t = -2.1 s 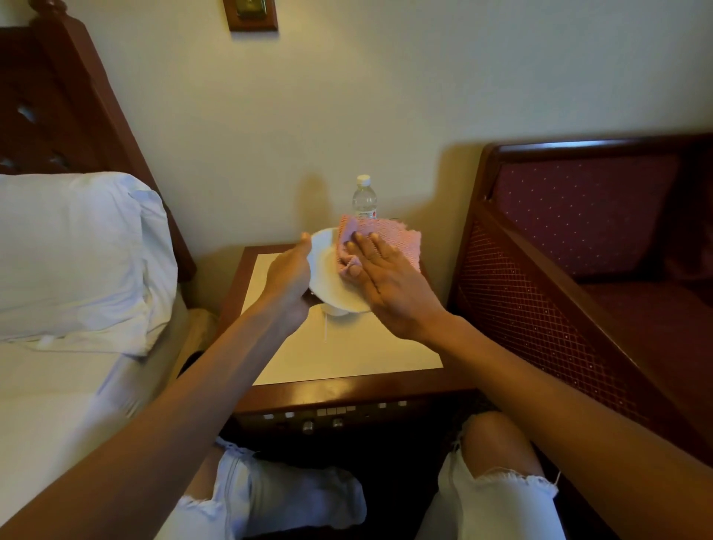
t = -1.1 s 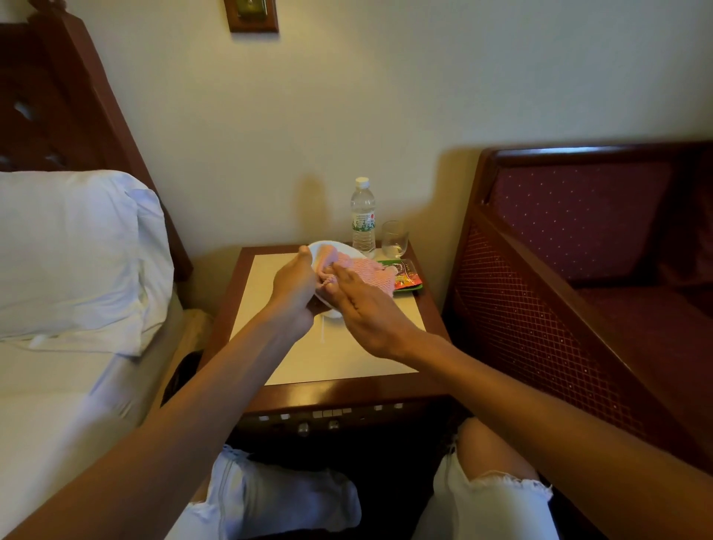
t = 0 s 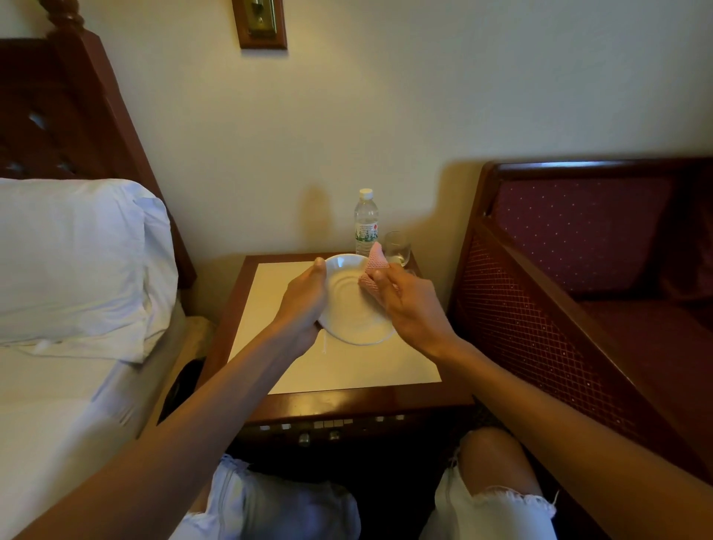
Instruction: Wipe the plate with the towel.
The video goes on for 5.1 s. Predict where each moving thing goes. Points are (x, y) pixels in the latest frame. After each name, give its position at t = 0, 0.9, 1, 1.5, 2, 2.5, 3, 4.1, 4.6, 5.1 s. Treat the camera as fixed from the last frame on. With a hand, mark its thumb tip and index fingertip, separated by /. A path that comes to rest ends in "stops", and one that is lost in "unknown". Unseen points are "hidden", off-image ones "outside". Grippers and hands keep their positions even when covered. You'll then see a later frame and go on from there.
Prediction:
white plate: (356, 298) (348, 273) (353, 275) (355, 293) (357, 280) (352, 288) (348, 286) (378, 285) (382, 290) (380, 294)
pink towel: (377, 264) (383, 294) (387, 289) (389, 300) (394, 288) (386, 291) (382, 297) (414, 294) (396, 255) (393, 252)
left hand: (320, 257)/(337, 267) (307, 239)/(323, 262) (310, 241)/(325, 254) (323, 259)/(336, 274) (323, 254)/(334, 268) (313, 251)/(328, 268) (302, 263)/(316, 273) (361, 293)/(373, 293) (367, 260)/(385, 264) (363, 260)/(382, 261)
right hand: (377, 273)/(372, 274) (369, 262)/(368, 287) (373, 261)/(374, 282) (380, 280)/(381, 293) (384, 268)/(383, 284) (382, 273)/(384, 286) (374, 283)/(379, 284) (406, 275)/(400, 283) (396, 265)/(413, 241) (403, 254)/(403, 253)

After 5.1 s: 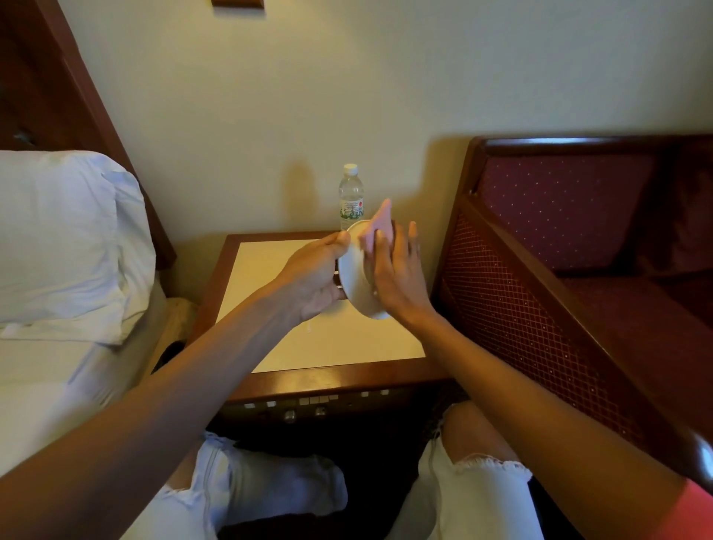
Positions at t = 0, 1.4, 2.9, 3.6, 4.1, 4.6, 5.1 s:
white plate: (364, 269) (360, 246) (341, 243) (338, 260) (359, 246) (333, 244) (329, 223)
pink towel: (378, 227) (378, 218) (374, 279) (380, 279) (403, 267) (370, 268) (358, 297)
left hand: (347, 235)/(366, 236) (336, 208)/(355, 218) (293, 223)/(294, 238) (309, 224)/(319, 235) (323, 227)/(326, 231) (303, 221)/(311, 228) (295, 201)/(304, 209)
right hand: (387, 229)/(387, 229) (389, 202)/(373, 207) (394, 226)/(364, 251) (380, 235)/(363, 251) (395, 218)/(379, 245) (376, 222)/(358, 242) (369, 239)/(348, 270)

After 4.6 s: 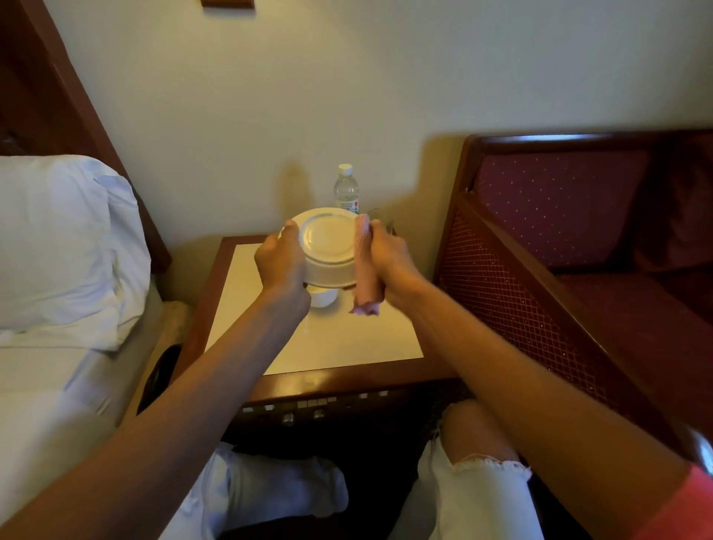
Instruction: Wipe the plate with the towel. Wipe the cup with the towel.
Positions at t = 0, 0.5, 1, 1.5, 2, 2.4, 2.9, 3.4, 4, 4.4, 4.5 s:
white plate: (326, 247) (323, 226) (333, 259) (359, 276) (380, 315) (382, 315) (375, 323) stops
pink towel: (365, 269) (354, 299) (385, 296) (400, 310) (436, 327) (424, 310) (395, 314) (353, 314) (341, 326) (355, 328) (364, 319)
left hand: (296, 224)/(304, 231) (288, 203)/(298, 211) (314, 223)/(326, 238) (342, 283)/(325, 255) (359, 334)/(360, 310) (363, 324)/(351, 314) (357, 286)/(354, 284) (334, 322)/(331, 315) (303, 292)/(320, 304) (315, 272)/(308, 261) (313, 279)/(294, 258)
right hand: (371, 224)/(353, 244) (364, 241)/(343, 272) (374, 228)/(347, 257) (381, 270)/(384, 276) (417, 291)/(431, 293) (412, 272)/(424, 284) (400, 264)/(383, 288) (369, 307)/(363, 301) (380, 311)/(353, 310) (346, 317)/(343, 315) (352, 308)/(351, 309)

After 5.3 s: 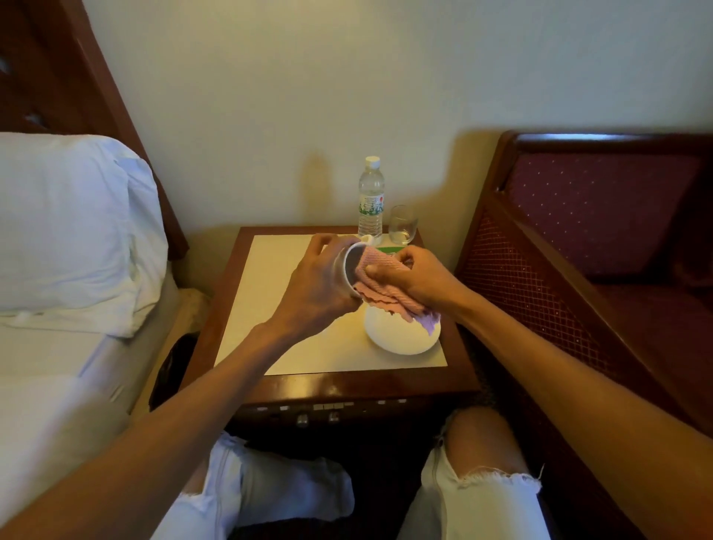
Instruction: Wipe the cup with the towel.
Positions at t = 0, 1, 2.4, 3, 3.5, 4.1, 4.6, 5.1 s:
pink towel: (391, 288) (386, 298) (373, 298) (386, 319) (377, 300) (370, 269) (370, 248) (364, 231)
white cup: (350, 271) (354, 251) (353, 249) (351, 290) (358, 283) (345, 275) (344, 252) (348, 242)
left hand: (371, 301)/(360, 241) (344, 219)/(363, 234) (339, 219)/(349, 229) (354, 238)/(365, 266) (353, 226)/(374, 264) (351, 215)/(368, 263) (340, 189)/(355, 236) (333, 180)/(355, 223)
right hand: (367, 267)/(380, 272) (353, 255)/(364, 289) (345, 246)/(354, 290) (366, 280)/(384, 293) (359, 268)/(396, 272) (347, 257)/(390, 258) (349, 236)/(390, 253) (349, 229)/(383, 232)

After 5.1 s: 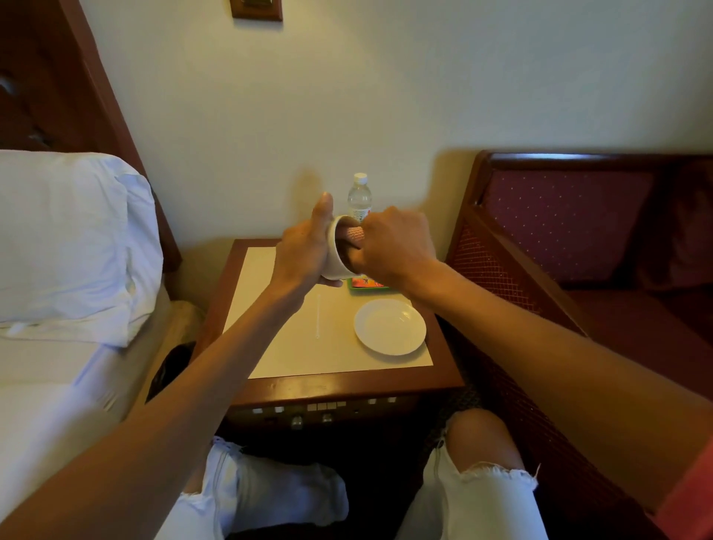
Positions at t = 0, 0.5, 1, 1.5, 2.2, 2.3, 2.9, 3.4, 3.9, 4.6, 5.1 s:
pink towel: (354, 238) (378, 274) (398, 273) (402, 287) (379, 253) (376, 226) (377, 219) (363, 222) (369, 274) (363, 290) (383, 273)
white cup: (341, 247) (356, 232) (338, 233) (325, 246) (352, 248) (355, 247) (356, 243) (349, 245) (359, 238) (375, 259) (363, 261)
left hand: (327, 193)/(346, 231) (330, 201)/(351, 225) (323, 209)/(325, 231) (298, 234)/(307, 247) (325, 234)/(334, 243) (333, 238)/(340, 247) (347, 227)/(339, 238) (342, 224)/(336, 234) (342, 216)/(327, 233) (352, 219)/(355, 239) (344, 225)/(340, 245)
right hand: (341, 237)/(371, 240) (364, 241)/(369, 261) (373, 237)/(383, 262) (383, 235)/(381, 271) (377, 218)/(362, 209) (369, 223)/(364, 208) (371, 227)/(379, 198) (351, 255)/(344, 218) (391, 216)/(365, 216) (405, 220)/(371, 235) (377, 211)/(349, 229)

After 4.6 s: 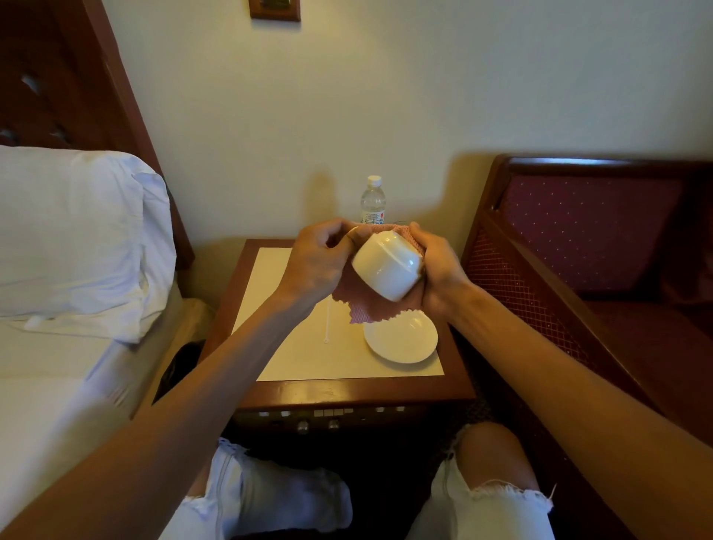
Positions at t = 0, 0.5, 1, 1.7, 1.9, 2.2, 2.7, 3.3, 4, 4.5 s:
pink towel: (374, 296) (396, 280) (393, 296) (402, 307) (393, 311) (402, 317) (398, 331) (466, 324) (460, 317) (438, 292)
white cup: (388, 265) (377, 266) (368, 276) (386, 282) (380, 282) (398, 290) (414, 290) (416, 316) (411, 322) (406, 322)
left hand: (365, 223)/(367, 244) (357, 229)/(352, 249) (339, 235)/(336, 251) (353, 241)/(356, 268) (348, 246)/(353, 269) (367, 250)/(371, 274) (401, 256)/(393, 241) (402, 294)/(389, 317) (395, 305)/(379, 325) (333, 327)/(318, 331)
right hand: (420, 225)/(384, 240) (391, 216)/(362, 234) (392, 242)/(365, 242) (409, 239)/(380, 258) (407, 250)/(379, 255) (417, 243)/(390, 260) (431, 281)/(412, 293) (481, 270)/(475, 282) (467, 268)/(464, 282) (457, 245)/(445, 258)

